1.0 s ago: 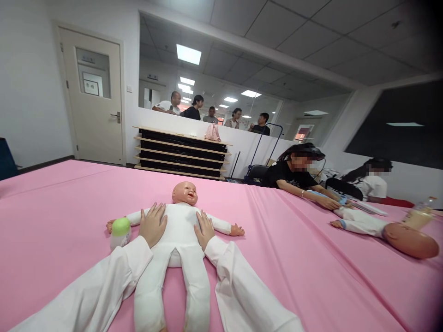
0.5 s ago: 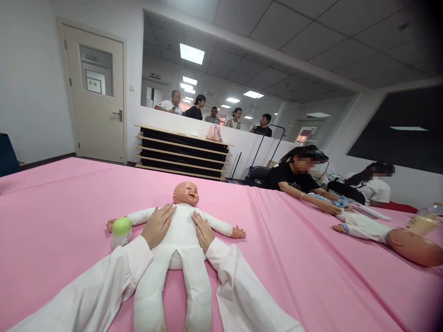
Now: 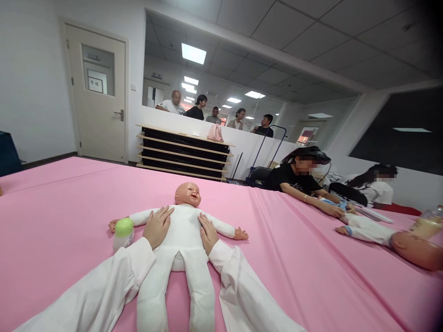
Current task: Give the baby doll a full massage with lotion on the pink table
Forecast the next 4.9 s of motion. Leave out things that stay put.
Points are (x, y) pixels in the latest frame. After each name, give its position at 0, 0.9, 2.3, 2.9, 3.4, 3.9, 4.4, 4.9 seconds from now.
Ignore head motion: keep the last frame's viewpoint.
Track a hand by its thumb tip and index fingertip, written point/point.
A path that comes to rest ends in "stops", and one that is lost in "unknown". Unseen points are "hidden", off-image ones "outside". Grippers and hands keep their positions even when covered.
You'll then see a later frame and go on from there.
left hand: (169, 217)/(174, 210) (161, 215)/(164, 211) (167, 218)/(172, 211) (164, 220)/(172, 215) (164, 220)/(173, 215) (166, 218)/(172, 210) (169, 218)/(171, 218) (177, 224)/(184, 216)
right hand: (194, 228)/(194, 220) (208, 224)/(208, 215) (197, 228)/(197, 219) (194, 230)/(192, 223) (194, 229)/(192, 221) (196, 227)/(198, 217) (201, 230)/(194, 224) (198, 229)/(192, 219)

